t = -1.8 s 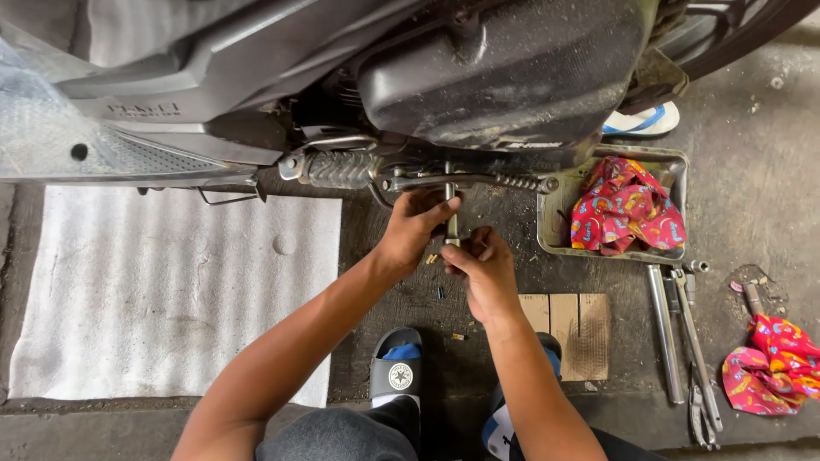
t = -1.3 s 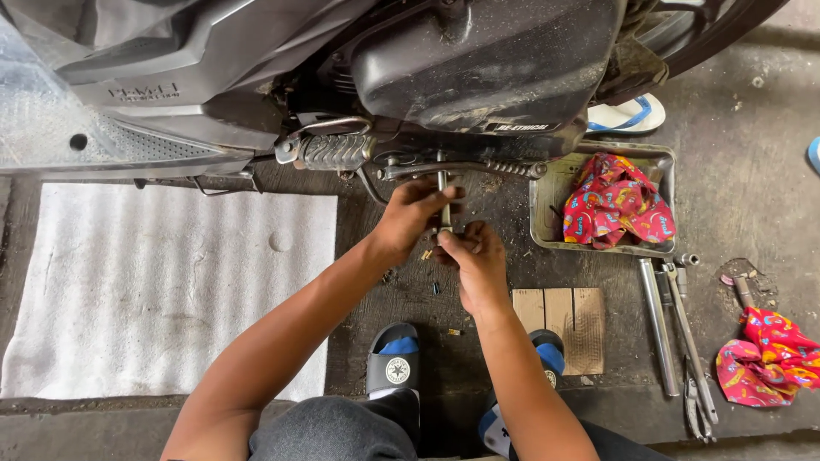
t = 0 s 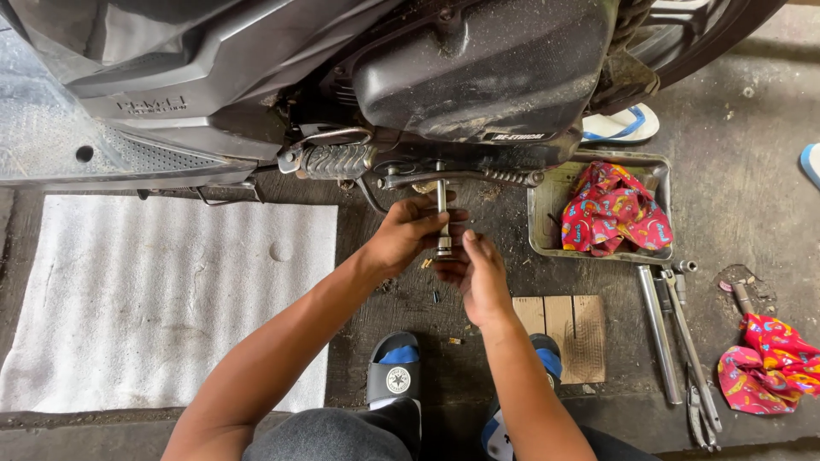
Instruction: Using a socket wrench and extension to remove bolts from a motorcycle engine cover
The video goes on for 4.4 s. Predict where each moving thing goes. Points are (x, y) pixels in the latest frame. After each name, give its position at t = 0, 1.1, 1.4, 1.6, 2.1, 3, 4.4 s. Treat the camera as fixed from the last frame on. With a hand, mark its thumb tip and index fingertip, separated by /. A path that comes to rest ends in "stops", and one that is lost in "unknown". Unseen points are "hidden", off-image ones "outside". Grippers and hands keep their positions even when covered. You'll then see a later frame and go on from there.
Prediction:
right hand: (467, 231)/(459, 238) (436, 242)/(459, 246) (461, 237)/(458, 241) (433, 247)/(463, 248) (433, 249)/(460, 249) (466, 240)/(455, 245) (432, 251)/(452, 247)

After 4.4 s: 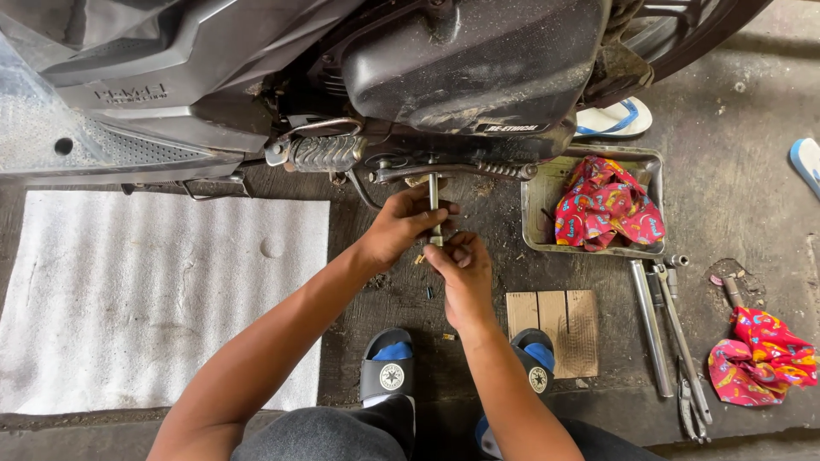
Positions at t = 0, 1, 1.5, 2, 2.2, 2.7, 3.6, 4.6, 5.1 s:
chrome socket wrench with extension: (434, 210) (433, 216) (428, 231) (424, 241) (425, 245) (430, 264) stops
red patterned cloth: (606, 206) (606, 206) (606, 206) (606, 206) (606, 206) (606, 206) (606, 206) (607, 198) (677, 190)
long steel bolt: hidden hidden (429, 176) (426, 180) (427, 183) (439, 193) hidden (576, 196) (576, 196)
left hand: (441, 214)/(442, 183) (437, 211)/(424, 179) (432, 221)/(422, 183) (427, 231)/(420, 194) (429, 235)/(422, 199) (436, 264)/(431, 226) (440, 270)/(435, 246) (433, 269)/(427, 241) (435, 265)/(429, 243)
right hand: (429, 248)/(449, 244) (431, 256)/(445, 255) (434, 261)/(439, 260) (451, 222)/(449, 225) (436, 203)/(432, 202) (429, 220)/(432, 217) (518, 223)/(517, 219) (611, 205)/(617, 201) (687, 190)/(698, 174)

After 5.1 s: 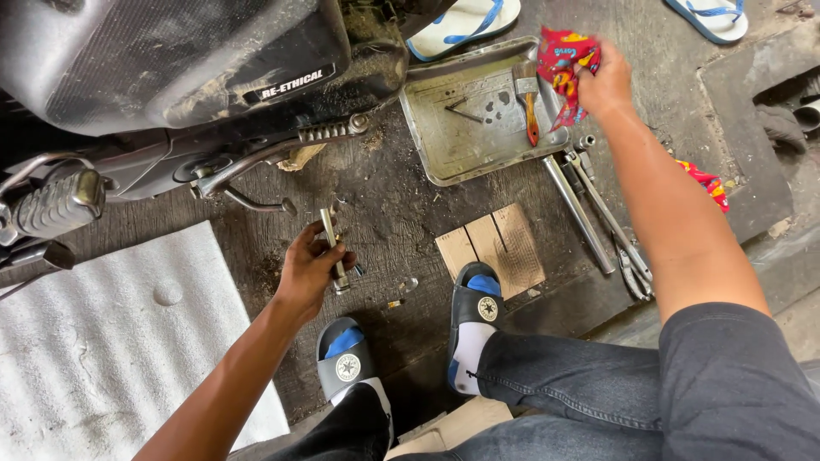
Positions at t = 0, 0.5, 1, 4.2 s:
chrome socket wrench with extension: (334, 250) (327, 235) (300, 217) (333, 113)
red patterned cloth: (566, 74) (542, 190) (488, 201) (488, 201)
left hand: (341, 246)/(332, 224) (331, 229)/(321, 209) (304, 213)/(289, 189) (332, 88)/(334, 114)
right hand: (582, 70)/(587, 48) (526, 166)/(535, 181) (357, 260)/(343, 267) (346, 108)/(331, 118)

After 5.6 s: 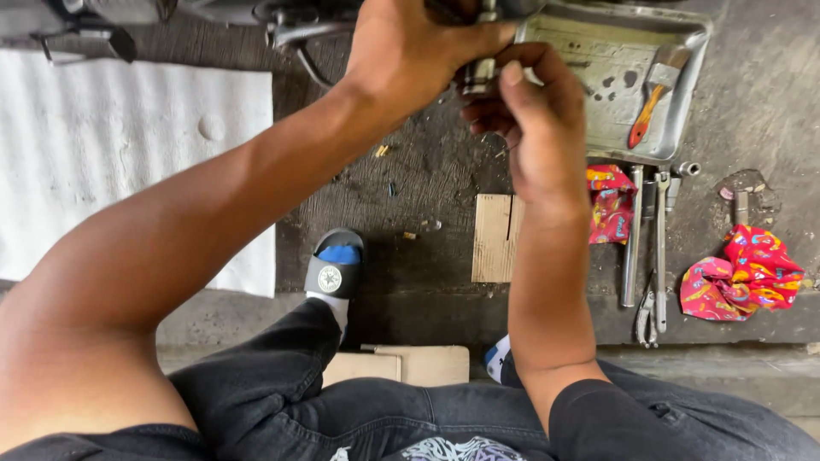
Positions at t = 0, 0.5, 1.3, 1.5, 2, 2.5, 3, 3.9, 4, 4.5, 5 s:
chrome socket wrench with extension: (484, 58) (509, 50) outside outside outside outside outside outside outside outside outside
left hand: (499, 34)/(485, 17) (523, 24)/(495, 27) (580, 28)/outside (578, 13)/outside outside (534, 11)/outside (543, 10)/outside outside outside (522, 7)/outside (543, 7)/outside
right hand: (505, 71)/(500, 64) (493, 66)/(541, 60) (493, 55)/(561, 32) (507, 62)/(544, 30) (501, 59)/(567, 34) (488, 58)/(568, 40) (486, 60)/(551, 35) (487, 66)/(530, 38) (498, 57)/(534, 34) (515, 52)/(538, 37) (502, 62)/(543, 40)

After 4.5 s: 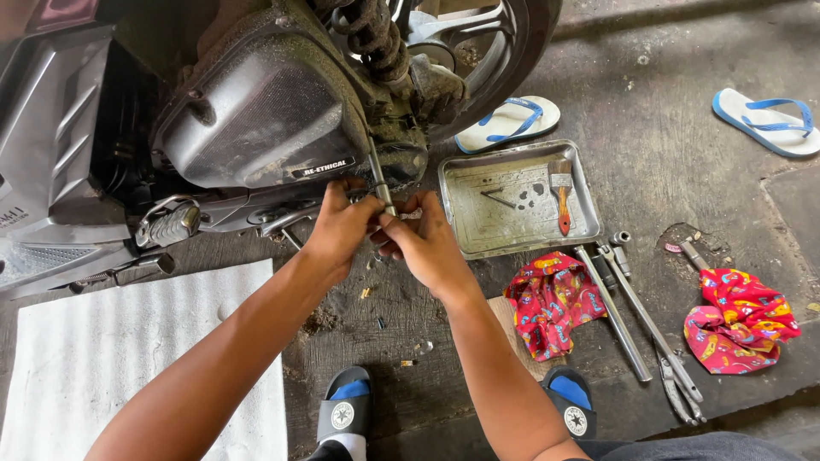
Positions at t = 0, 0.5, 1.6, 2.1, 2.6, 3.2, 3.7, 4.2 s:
left hand: (384, 200)/(364, 183) (391, 198)/(369, 185) (390, 196)/(367, 178) (393, 196)/(366, 177) (398, 196)/(356, 180) (381, 195)/(352, 190) (401, 191)/(366, 184) (389, 184)/(370, 175)
right hand: (383, 220)/(400, 209) (380, 226)/(402, 210) (387, 222)/(410, 207) (395, 217)/(401, 196) (400, 157)/(377, 132) (409, 173)/(402, 182) (385, 221)/(412, 201) (397, 208)/(409, 199)

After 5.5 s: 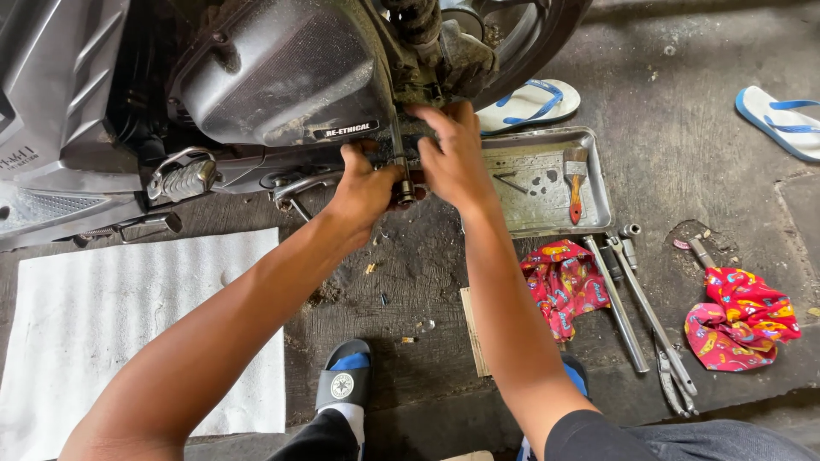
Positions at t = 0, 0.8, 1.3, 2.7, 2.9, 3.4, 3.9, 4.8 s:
chrome socket wrench with extension: (401, 166) (414, 207) (432, 198) (436, 181) (439, 165) (441, 164) stops
left hand: (401, 169)/(374, 157) (415, 193)/(394, 169) (426, 226)/(424, 204) (452, 198)/(440, 194) (453, 179)/(440, 179) (454, 173)/(437, 175) (463, 171)/(440, 171) (458, 172)/(448, 170)
right hand: (429, 140)/(409, 113) (388, 138)/(395, 133) (444, 155)/(443, 139) (463, 180)/(464, 190) (474, 198)/(457, 195) (449, 205)/(446, 193) (457, 194)/(454, 190) (452, 188)/(452, 195)

